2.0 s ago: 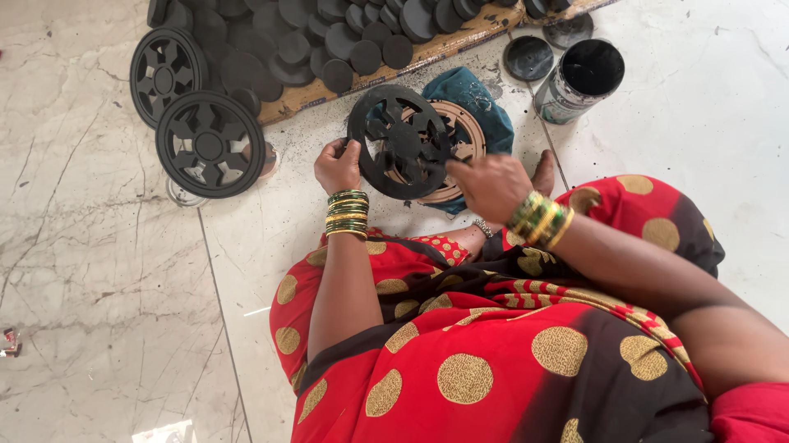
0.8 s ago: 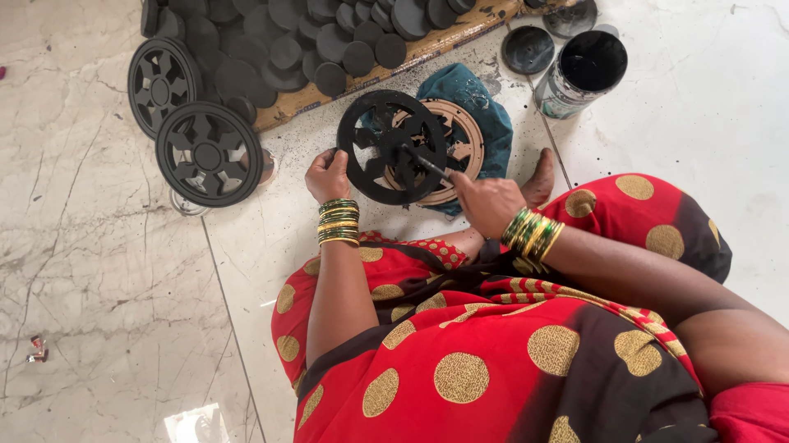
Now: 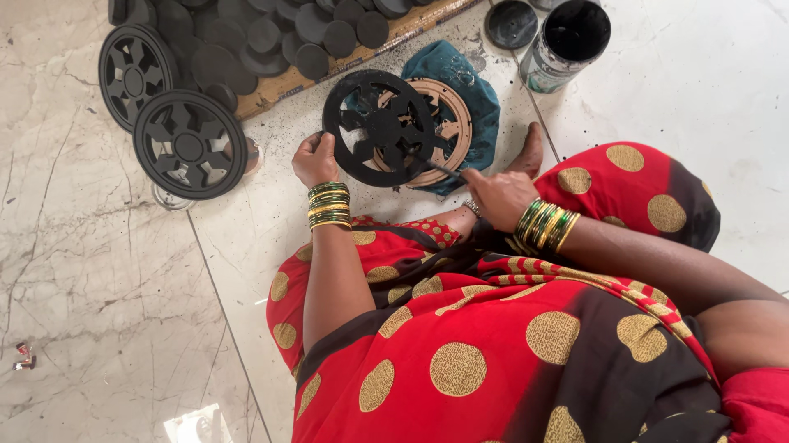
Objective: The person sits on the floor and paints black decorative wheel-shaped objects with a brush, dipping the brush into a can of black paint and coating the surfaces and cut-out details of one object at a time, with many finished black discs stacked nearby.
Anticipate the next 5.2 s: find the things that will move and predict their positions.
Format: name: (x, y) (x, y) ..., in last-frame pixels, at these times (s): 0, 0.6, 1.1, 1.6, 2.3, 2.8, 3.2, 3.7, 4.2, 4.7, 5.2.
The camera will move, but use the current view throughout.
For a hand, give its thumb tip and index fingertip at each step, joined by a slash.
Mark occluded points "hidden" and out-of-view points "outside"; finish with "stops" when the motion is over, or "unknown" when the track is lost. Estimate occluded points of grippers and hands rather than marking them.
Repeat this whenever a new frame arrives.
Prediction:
thin paintbrush: (441, 169) (436, 190) (459, 156) (456, 168) (454, 172) (452, 190) (452, 130) (447, 119) (427, 115) (424, 113) (435, 109)
right hand: (467, 190)/(466, 175) (466, 205)/(464, 193) (478, 174)/(487, 172) (482, 185)/(487, 180) (480, 194)/(483, 185) (478, 205)/(479, 194) (473, 150)/(478, 146) (468, 135)/(472, 129) (455, 146)/(451, 123) (454, 140)/(447, 121) (456, 121)/(468, 127)

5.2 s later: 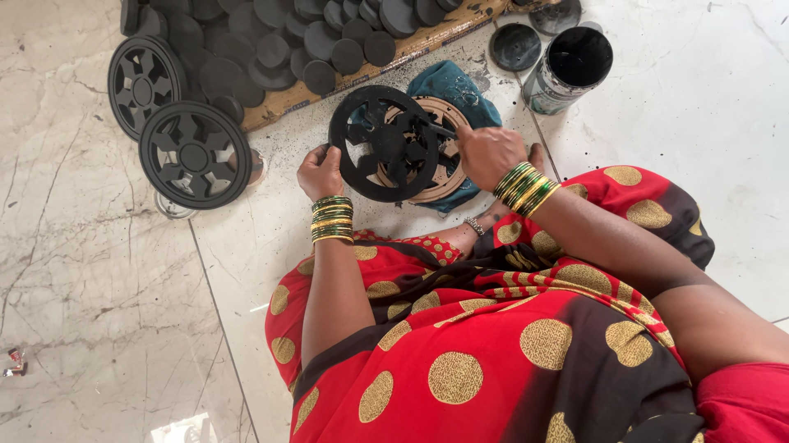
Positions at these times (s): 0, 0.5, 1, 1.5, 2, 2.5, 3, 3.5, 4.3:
thin paintbrush: (440, 129) (435, 130) (425, 125) (430, 118) (426, 124) (411, 122) (403, 110) (383, 166) (390, 160)
right hand: (461, 142)/(472, 148) (453, 144)/(460, 147) (442, 142)/(452, 142) (441, 133)/(444, 131) (436, 146)/(438, 137) (424, 147)/(422, 131) (418, 135)/(414, 118) (424, 189)/(410, 164) (423, 188)/(416, 168)

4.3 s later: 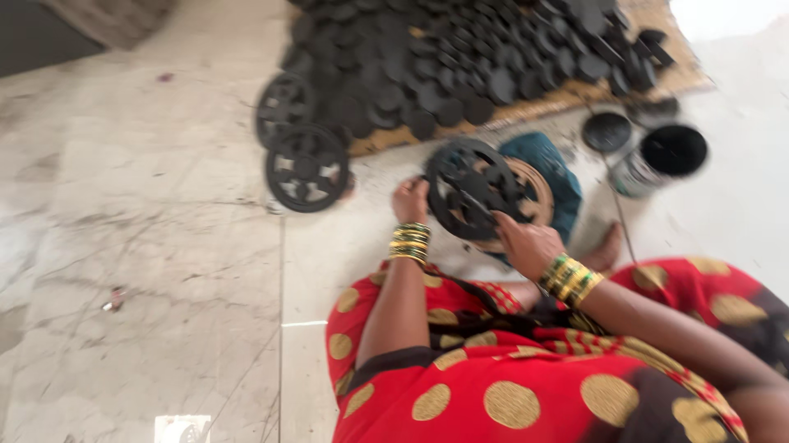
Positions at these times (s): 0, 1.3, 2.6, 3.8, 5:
thin paintbrush: (475, 202) (506, 208) (495, 190) (500, 158) (522, 187)
right hand: (500, 233)/(497, 214) (522, 238)/(523, 222) (521, 221)/(519, 203) (519, 177)/(524, 171) (533, 201)/(535, 195)

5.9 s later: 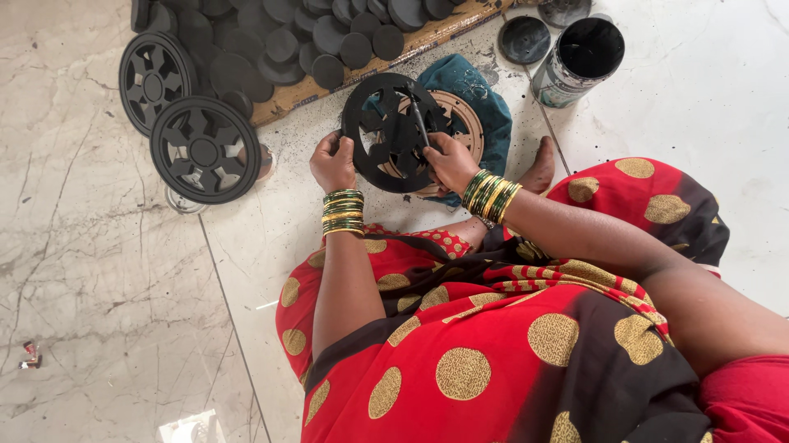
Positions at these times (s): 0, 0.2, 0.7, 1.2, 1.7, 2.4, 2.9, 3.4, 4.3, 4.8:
thin paintbrush: (419, 123) (441, 130) (384, 120) (389, 126) (398, 122) (416, 111) (401, 174) (405, 168) (411, 170) (428, 179)
right hand: (429, 149)/(426, 144) (441, 150)/(435, 147) (401, 149)/(399, 134) (408, 158)/(405, 140) (418, 151)/(416, 133) (425, 138)/(425, 118) (443, 202)/(426, 175) (453, 194)/(430, 165) (467, 198)/(442, 169) (470, 206)/(459, 181)

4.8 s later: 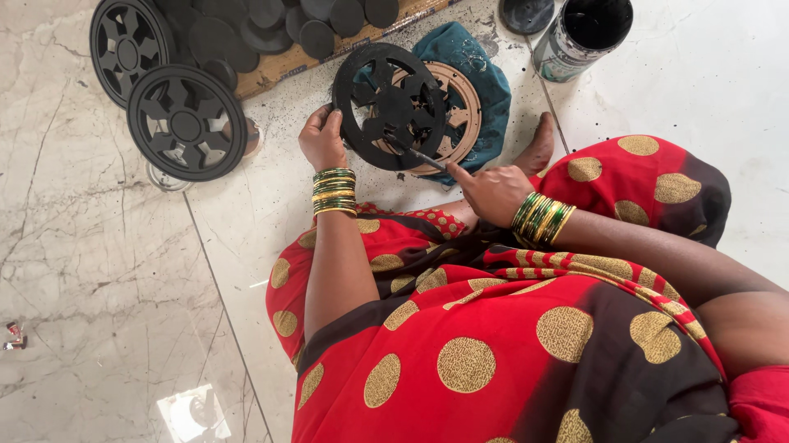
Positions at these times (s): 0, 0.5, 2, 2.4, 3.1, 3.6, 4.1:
thin paintbrush: (423, 156) (439, 151) (454, 173) (468, 120) (453, 108) (456, 98) (454, 78)
right hand: (467, 185)/(455, 158) (474, 187)/(465, 157) (490, 199)/(488, 186) (500, 148)/(499, 136) (484, 130)/(477, 109) (478, 116)/(484, 106) (473, 97)/(485, 98)

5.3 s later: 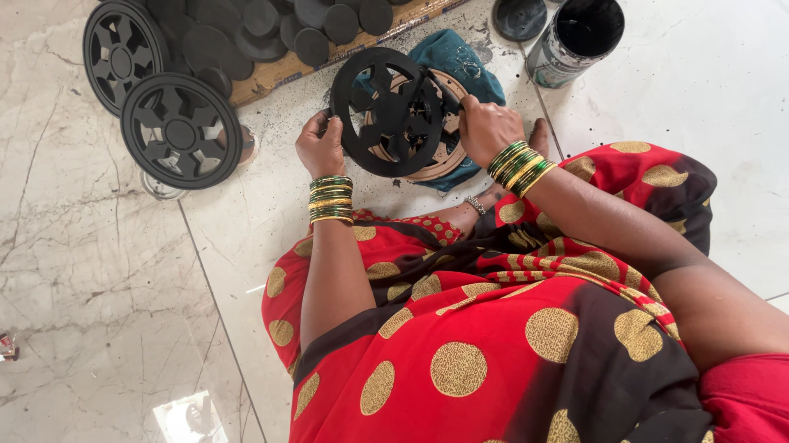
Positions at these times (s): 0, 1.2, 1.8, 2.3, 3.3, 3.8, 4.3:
thin paintbrush: (449, 92) (413, 97) (382, 99) (376, 116) (387, 136) (404, 126) (419, 95)
right hand: (461, 112)/(468, 110) (429, 121)/(428, 111) (417, 127)/(413, 113) (414, 137)/(405, 121) (430, 159)/(420, 141) (438, 153)/(434, 134) (442, 130)/(443, 114)

